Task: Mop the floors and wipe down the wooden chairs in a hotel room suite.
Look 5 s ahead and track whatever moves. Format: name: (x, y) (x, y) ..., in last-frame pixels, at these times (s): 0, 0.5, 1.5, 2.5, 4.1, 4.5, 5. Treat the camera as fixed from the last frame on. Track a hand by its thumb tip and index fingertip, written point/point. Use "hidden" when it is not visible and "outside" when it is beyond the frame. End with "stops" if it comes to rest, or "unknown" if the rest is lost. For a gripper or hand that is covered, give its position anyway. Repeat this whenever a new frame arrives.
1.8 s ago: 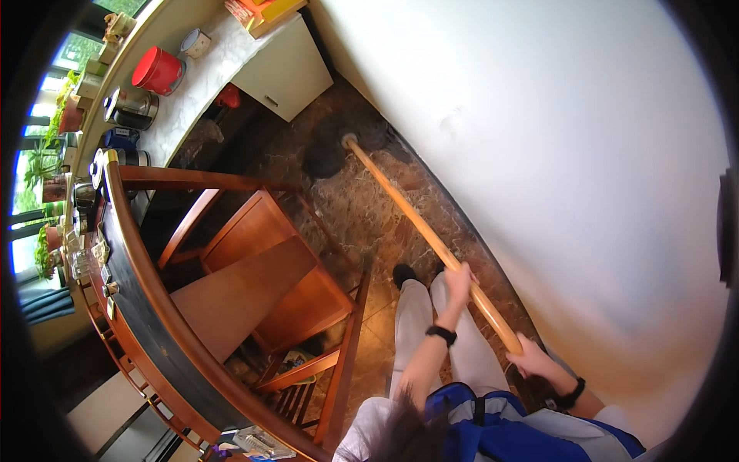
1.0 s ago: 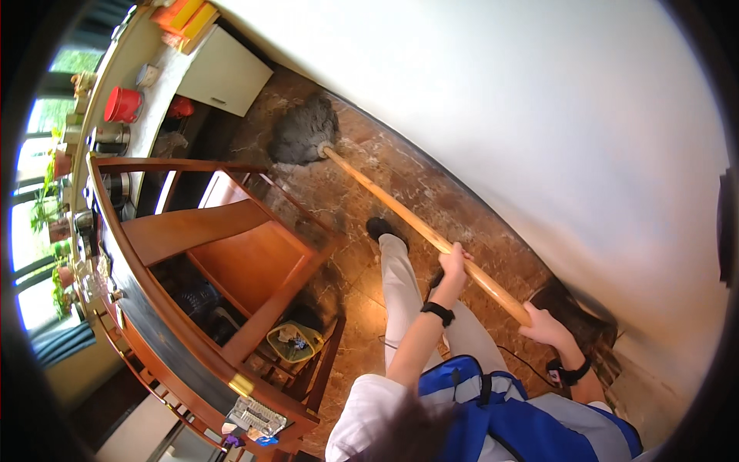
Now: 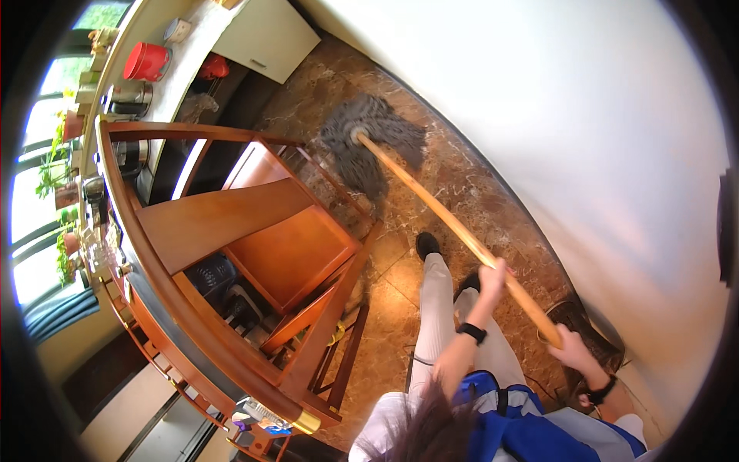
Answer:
grey string mop with wooden handle: (439, 210) (361, 170) (492, 312) (515, 348) (481, 208) (482, 297) (482, 297)
left hand: (505, 257)/(509, 266) (397, 194)/(394, 199) (527, 372)/(520, 355) (573, 436)/(570, 428) (127, 199)/(136, 200) (138, 196)/(150, 193) (170, 236)/(156, 205)
right hand: (553, 346)/(559, 332) (446, 295)/(451, 283) (571, 458)/(564, 442) outside (424, 121)/(429, 199) (319, 368)/(305, 350) (248, 393)/(245, 362)

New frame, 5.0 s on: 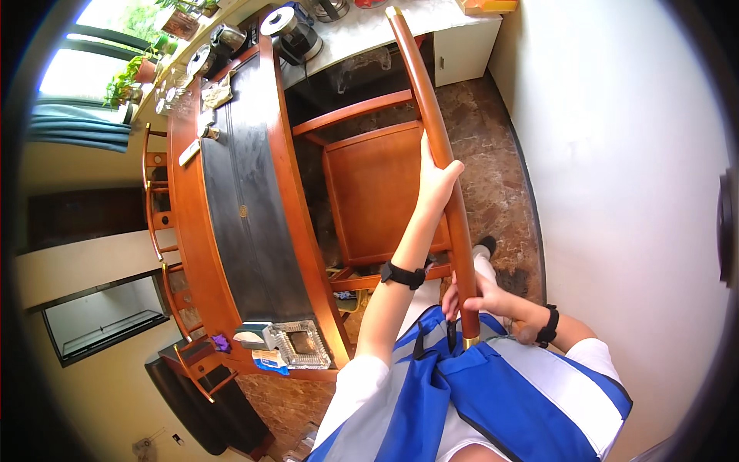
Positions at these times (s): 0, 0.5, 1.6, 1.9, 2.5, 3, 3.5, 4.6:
grey string mop with wooden handle: (522, 323) (522, 323) (522, 323) (576, 307) (504, 318) (489, 322) (537, 282) (534, 278)
large wooden armchair: (398, 191) (423, 188) (519, 161) stops
purple and grey cloth: (219, 342) (219, 342) (219, 342) (219, 342) (219, 342) (216, 354) (391, 195) (471, 106)
left hand: (460, 166)/(434, 130) (516, 148)/(483, 110) (635, 131)/(610, 99) (600, 188)/(590, 154) (218, 352)/(210, 352) (217, 353)/(218, 353) (398, 207)/(382, 190) (483, 120)/(478, 107)
right hand: (466, 304)/(456, 282) (531, 279)/(525, 258) (674, 243)/(662, 228) (629, 302)/(632, 294) (508, 305)/(517, 303) (479, 325)/(493, 319) (540, 259)/(549, 256) (567, 205)/(570, 199)

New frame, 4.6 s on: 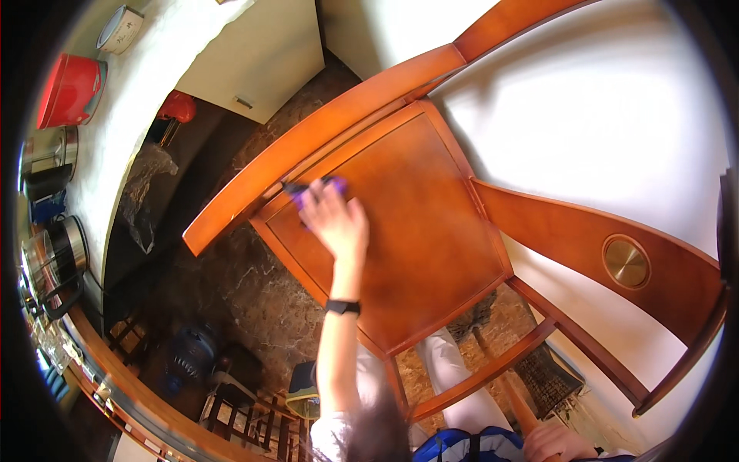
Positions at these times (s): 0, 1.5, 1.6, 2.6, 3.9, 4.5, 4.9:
grey string mop with wooden handle: (508, 387) (477, 445) (478, 449) outside hidden outside (444, 451)
purple and grey cloth: (316, 191) (335, 271) (345, 281) outside outside stops
left hand: (351, 203)/(331, 185) (347, 294)/(346, 276) (357, 305)/(358, 288) outside outside outside (454, 418)/(453, 424)
right hand: outside/(546, 461) outside outside outside unknown

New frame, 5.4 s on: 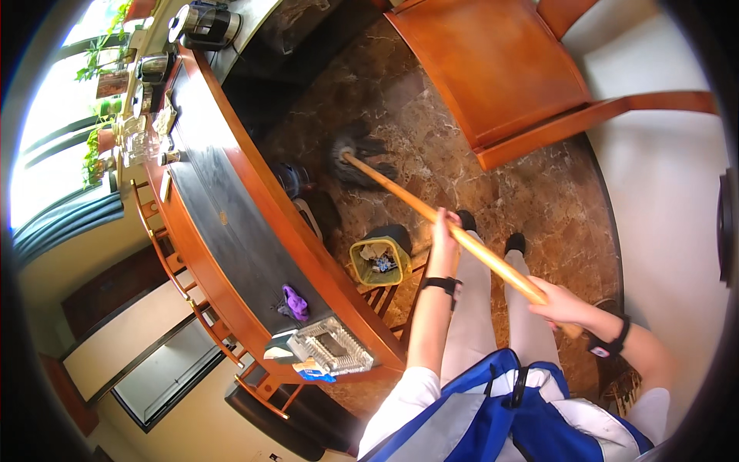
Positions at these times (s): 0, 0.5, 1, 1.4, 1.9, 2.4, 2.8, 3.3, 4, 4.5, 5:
grey string mop with wooden handle: (433, 216) (382, 184) (474, 227) (432, 249) (404, 245) (487, 237) (443, 172) (419, 152) (539, 319) (560, 360) (556, 364)
left hand: (444, 207)/(446, 213) (407, 190)/(401, 193) (526, 241)/(518, 241) (471, 257)/(473, 259) (427, 247)/(420, 250) (533, 267)/(514, 268) (463, 181)/(458, 174) (446, 203)/(458, 196) (522, 301)/(523, 301) (549, 372)/(545, 371) (546, 363)/(546, 343)
right hand: (532, 310)/(528, 280) (465, 249)/(461, 221) (626, 327)/(619, 290) (558, 328)/(553, 298) (501, 340)/(500, 315) (577, 386)/(578, 360) (512, 307)/(517, 278) (466, 254)/(473, 226) (556, 409)/(562, 387) (517, 459)/(519, 446) (505, 426)/(514, 412)

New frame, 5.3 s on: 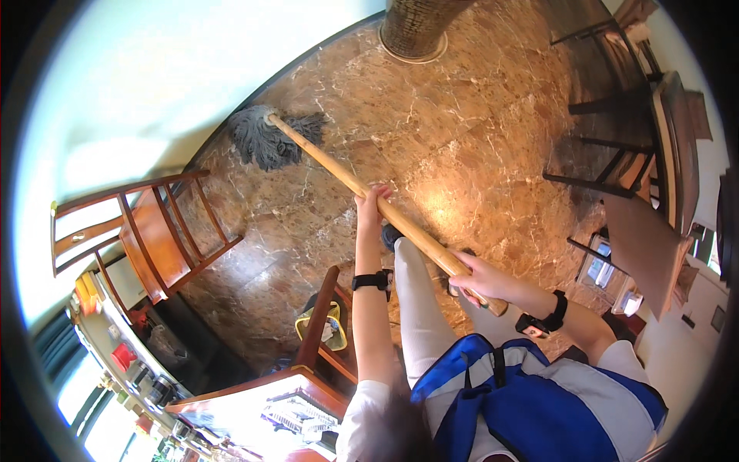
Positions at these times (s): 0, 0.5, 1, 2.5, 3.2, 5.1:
grey string mop with wooden handle: (358, 187) (504, 268) (531, 228) (479, 256) (553, 332) (545, 261)
left hand: (375, 186)/(370, 187) (517, 281)/(518, 286) (547, 251)/(544, 254) (460, 253)/(460, 256) (551, 360)/(547, 363) (520, 277)/(522, 272)
right hand: (455, 283)/(446, 255) (585, 362)/(577, 344) (593, 354)/(593, 328) (539, 341)/(535, 316) (574, 425)/(571, 414) (499, 413)/(493, 418)

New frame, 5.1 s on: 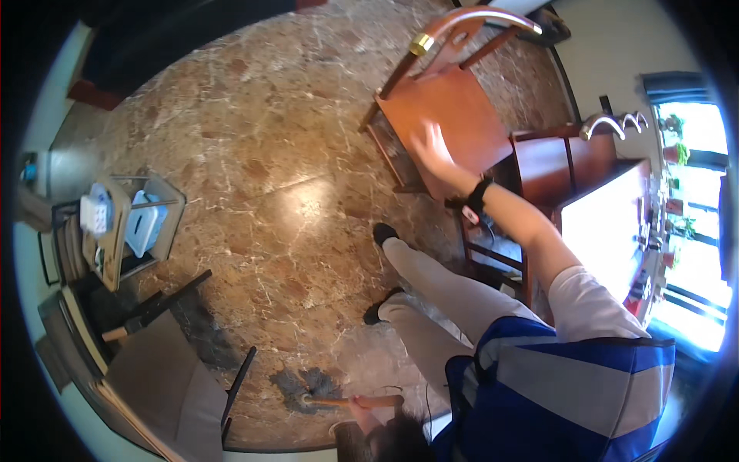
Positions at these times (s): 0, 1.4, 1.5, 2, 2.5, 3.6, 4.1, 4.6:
grey string mop with wooden handle: (337, 402) (312, 419) (308, 419) (302, 424) (316, 416) (304, 455) (305, 461) outside
small wooden chair with curved back: (445, 104) (430, 267) (440, 283) (477, 337) (474, 342) hidden hidden hidden
left hand: (366, 394)/(362, 395) (294, 410)/(296, 412) (293, 412)/(295, 413) (300, 419)/(302, 417) (307, 411)/(312, 409) (297, 419)/(302, 409) (302, 428)/(308, 416) outside
right hand: (414, 137)/(425, 121) (395, 334)/(400, 335) (407, 358)/(411, 355) (452, 406)/(455, 405) (468, 421)/(470, 405) outside/(315, 458) outside outside

